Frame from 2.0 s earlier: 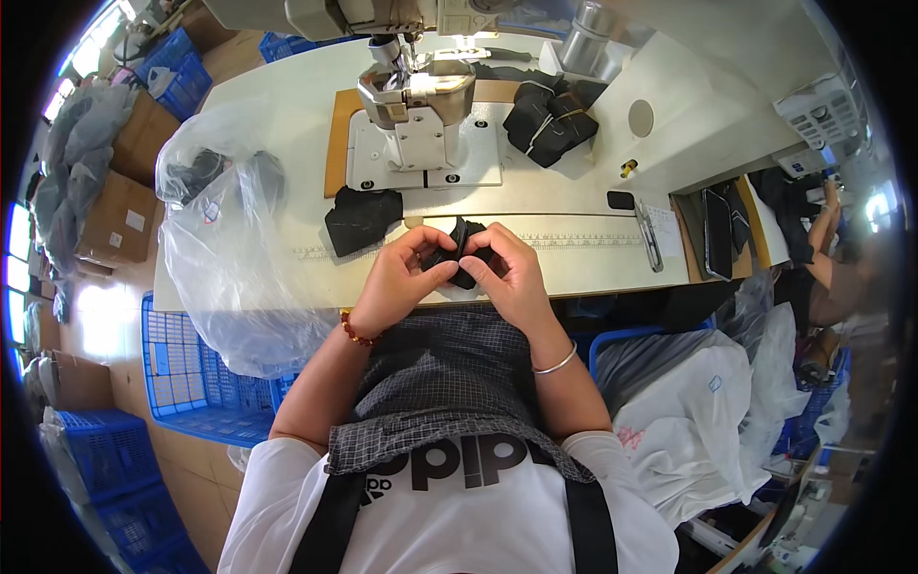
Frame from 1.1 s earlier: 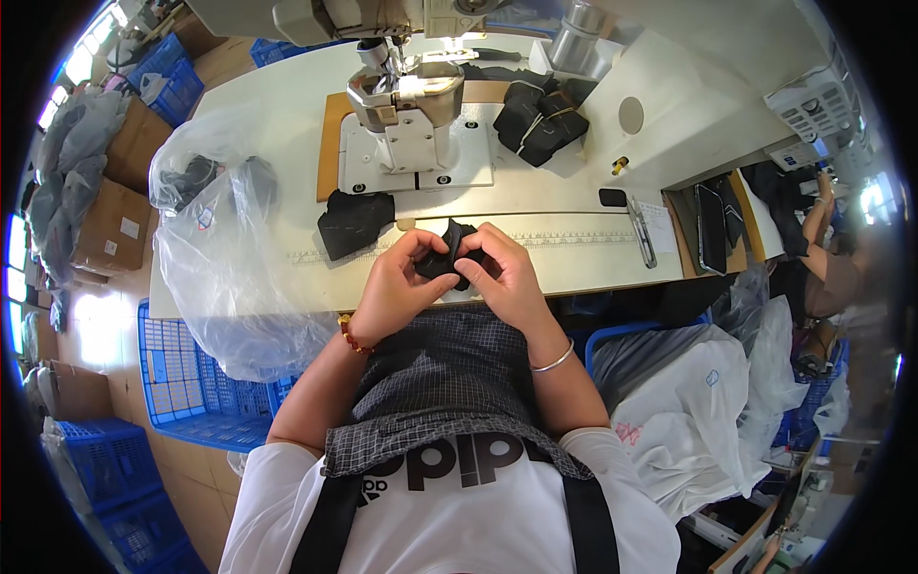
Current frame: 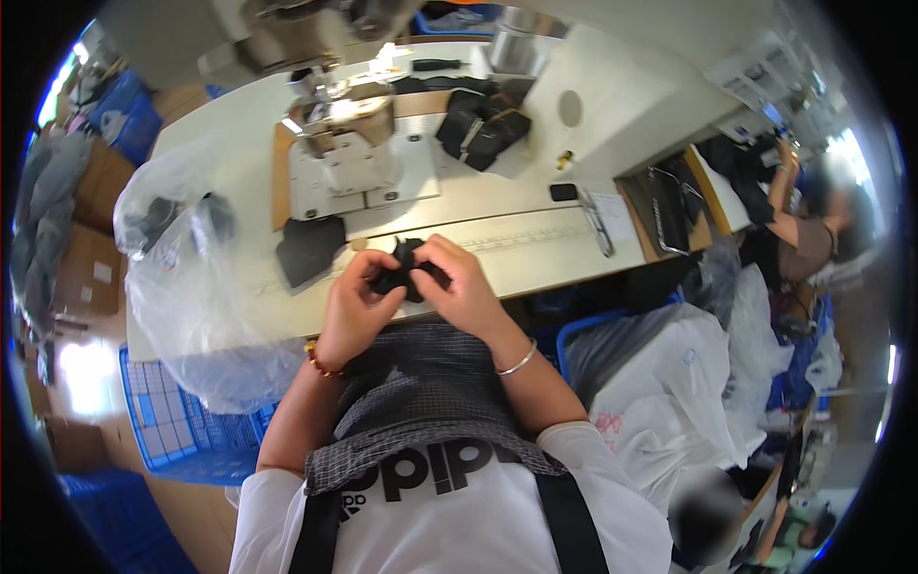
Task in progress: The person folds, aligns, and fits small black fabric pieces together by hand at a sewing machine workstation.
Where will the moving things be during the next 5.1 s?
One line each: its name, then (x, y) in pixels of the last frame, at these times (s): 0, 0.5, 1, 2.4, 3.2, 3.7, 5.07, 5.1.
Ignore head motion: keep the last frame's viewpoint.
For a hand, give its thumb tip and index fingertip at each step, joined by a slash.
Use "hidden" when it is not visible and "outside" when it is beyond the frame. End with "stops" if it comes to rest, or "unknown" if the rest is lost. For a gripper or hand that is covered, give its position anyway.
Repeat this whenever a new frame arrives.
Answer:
small stack of black fabric pieces: (402, 270) (395, 268) (401, 268) (382, 272) (388, 269) (383, 273) (395, 260) (391, 258)
left hand: (402, 291)/(394, 263) (402, 292)/(386, 241) (417, 288)/(403, 253) (395, 284)/(379, 260) (400, 279)/(377, 254) (400, 280)/(374, 256) (415, 278)/(385, 258) (418, 275)/(384, 257)
right hand: (416, 276)/(419, 268) (410, 279)/(412, 267) (415, 276)/(407, 272) (394, 281)/(399, 273) (399, 281)/(403, 268) (395, 281)/(398, 271) (408, 274)/(405, 236) (411, 272)/(408, 227)

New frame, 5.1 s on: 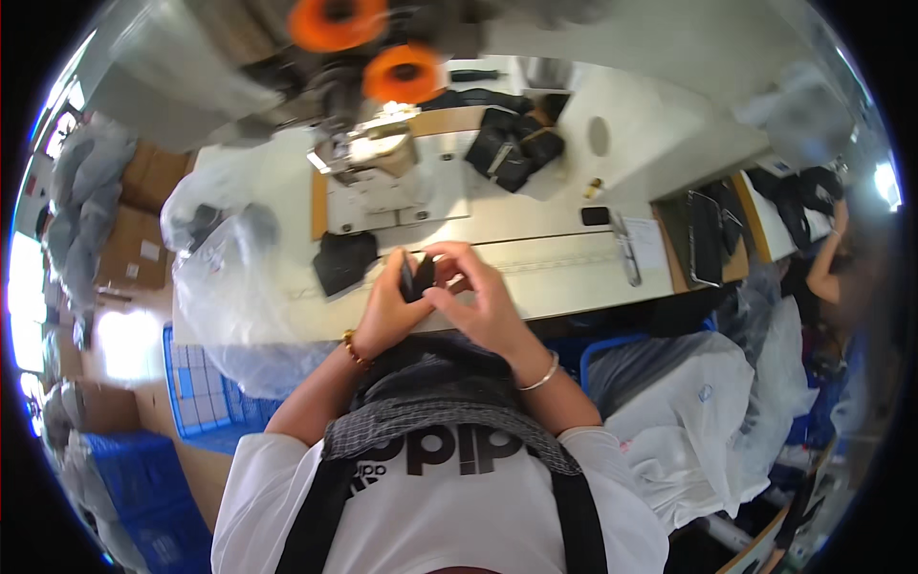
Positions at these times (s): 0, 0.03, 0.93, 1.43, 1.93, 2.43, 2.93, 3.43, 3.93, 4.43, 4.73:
small stack of black fabric pieces: (417, 278) (413, 277) (392, 290) (388, 297) (386, 297) (387, 297) (387, 297) (404, 286) stops
left hand: (437, 294)/(410, 274) (439, 292)/(409, 273) (422, 307)/(386, 286) (417, 313)/(382, 294) (412, 312)/(379, 294) (413, 310)/(383, 293) (417, 311)/(383, 291) (434, 310)/(397, 285) (429, 312)/(395, 287) (426, 309)/(391, 281) (424, 303)/(401, 265)
right hand: (427, 294)/(426, 257) (429, 293)/(428, 250) (404, 301)/(407, 284) (398, 303)/(408, 294) (396, 303)/(406, 297) (394, 308)/(406, 299) (398, 306)/(408, 296) (417, 292)/(422, 284) (414, 291)/(419, 284) (416, 285)/(420, 269) (413, 286)/(420, 269)

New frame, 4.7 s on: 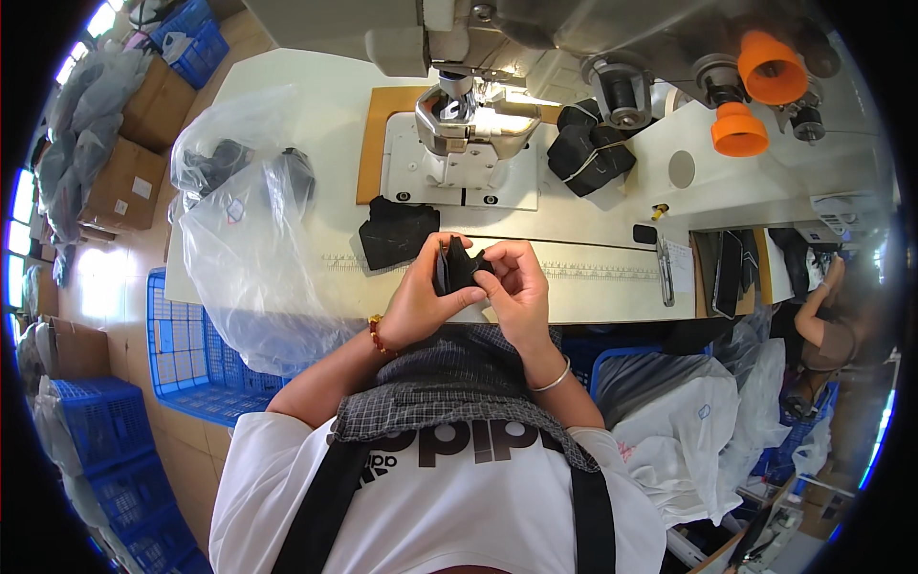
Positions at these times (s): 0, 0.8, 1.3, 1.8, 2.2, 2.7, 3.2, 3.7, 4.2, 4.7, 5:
right hand: (476, 272)/(487, 256) (469, 275)/(474, 266) (468, 269)/(470, 263) (466, 266)/(468, 260) (466, 266)/(472, 255) (461, 269)/(467, 262) (459, 270)/(464, 259) (463, 261)/(469, 254) (459, 267)/(467, 261) (457, 268)/(467, 261) (461, 260)/(468, 251)

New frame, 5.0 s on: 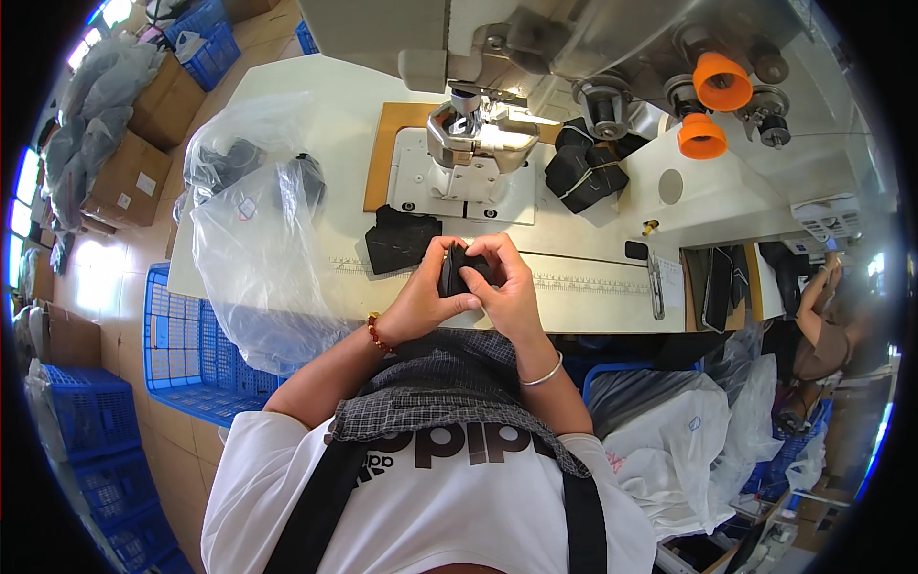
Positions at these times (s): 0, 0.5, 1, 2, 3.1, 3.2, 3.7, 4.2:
small stack of black fabric pieces: (459, 270) (460, 274) (463, 275) (463, 276) (466, 279) (467, 280) (475, 286) (476, 285)
left hand: (482, 306)/(463, 246) (470, 288)/(470, 239) (448, 272)/(471, 236) (450, 273)/(471, 233) (484, 309)/(475, 237) (493, 312)/(478, 237) (501, 317)/(490, 244) (501, 323)/(491, 246)
right hand: (461, 268)/(468, 260) (453, 277)/(464, 269) (454, 282)/(469, 269) (457, 277)/(469, 267) (473, 277)/(472, 273) (475, 272)/(474, 269) (479, 282)/(486, 281) (485, 277)/(485, 279)

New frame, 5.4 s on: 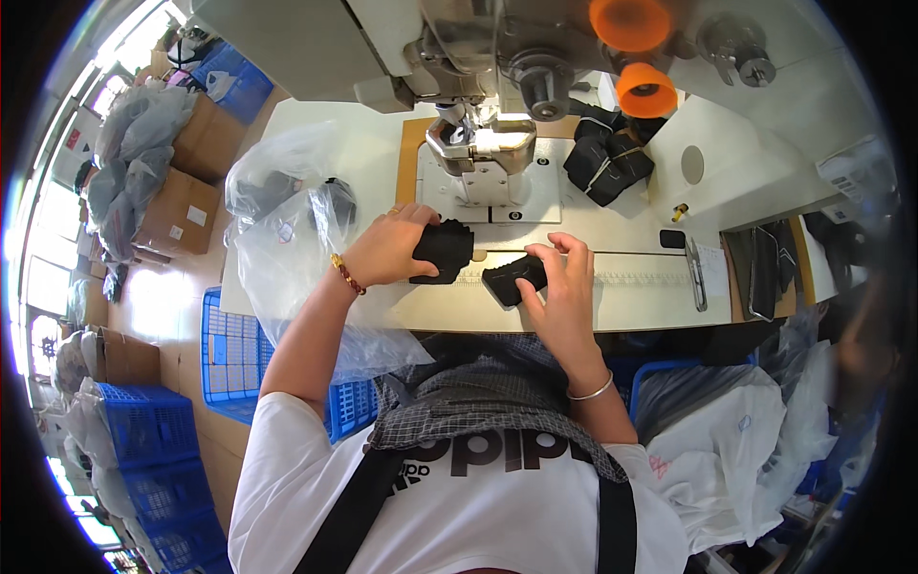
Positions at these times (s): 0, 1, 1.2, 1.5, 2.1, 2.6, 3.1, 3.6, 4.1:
thin bunch of black fabric pieces: hidden hidden hidden hidden (431, 272) (474, 296) (476, 316) (494, 305) (499, 309)
left hand: (430, 267)/(433, 222) (434, 275)/(442, 243) (430, 274)/(442, 250) (424, 274)/(427, 259) (429, 287)/(421, 264) (487, 320)/(496, 281) (477, 301)/(509, 312) (486, 337)/(495, 263) (498, 331)/(492, 277)
right hand: (525, 284)/(532, 250) (497, 301)/(501, 276) (497, 303)/(501, 278) (496, 302)/(498, 278) (446, 287)/(458, 271) (477, 300)/(488, 263) (468, 354)/(472, 281) (493, 320)/(506, 302) (495, 317)/(520, 318)

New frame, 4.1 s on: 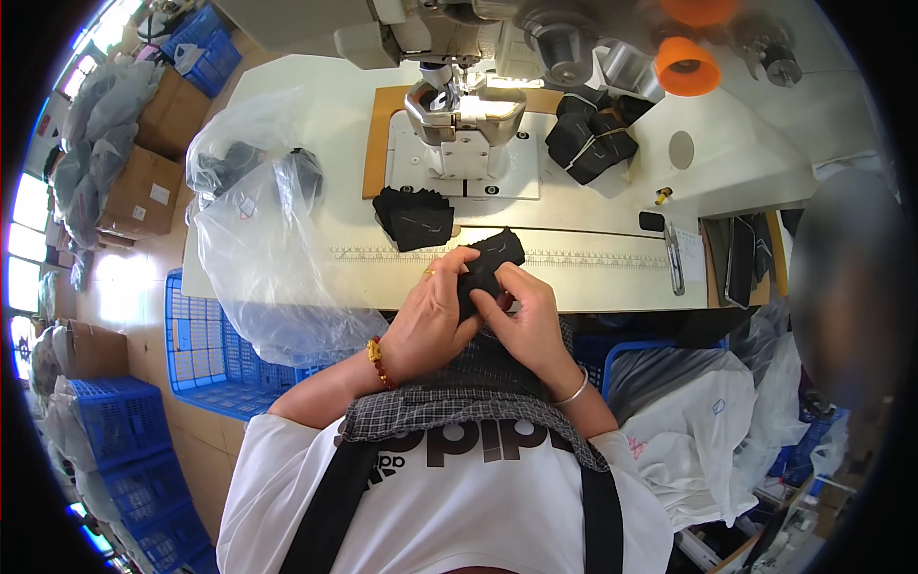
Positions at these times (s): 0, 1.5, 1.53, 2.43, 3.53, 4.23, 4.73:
left hand: (473, 311)/(469, 254) (487, 312)/(473, 303) (487, 311)/(472, 303) (484, 312)/(471, 308) (479, 310)/(471, 306) stops
right hand: (472, 296)/(497, 298) (488, 298)/(488, 279) (487, 298)/(487, 278) (494, 286)/(500, 269) (489, 293)/(495, 287) (479, 295)/(481, 286) (481, 293)/(484, 287)

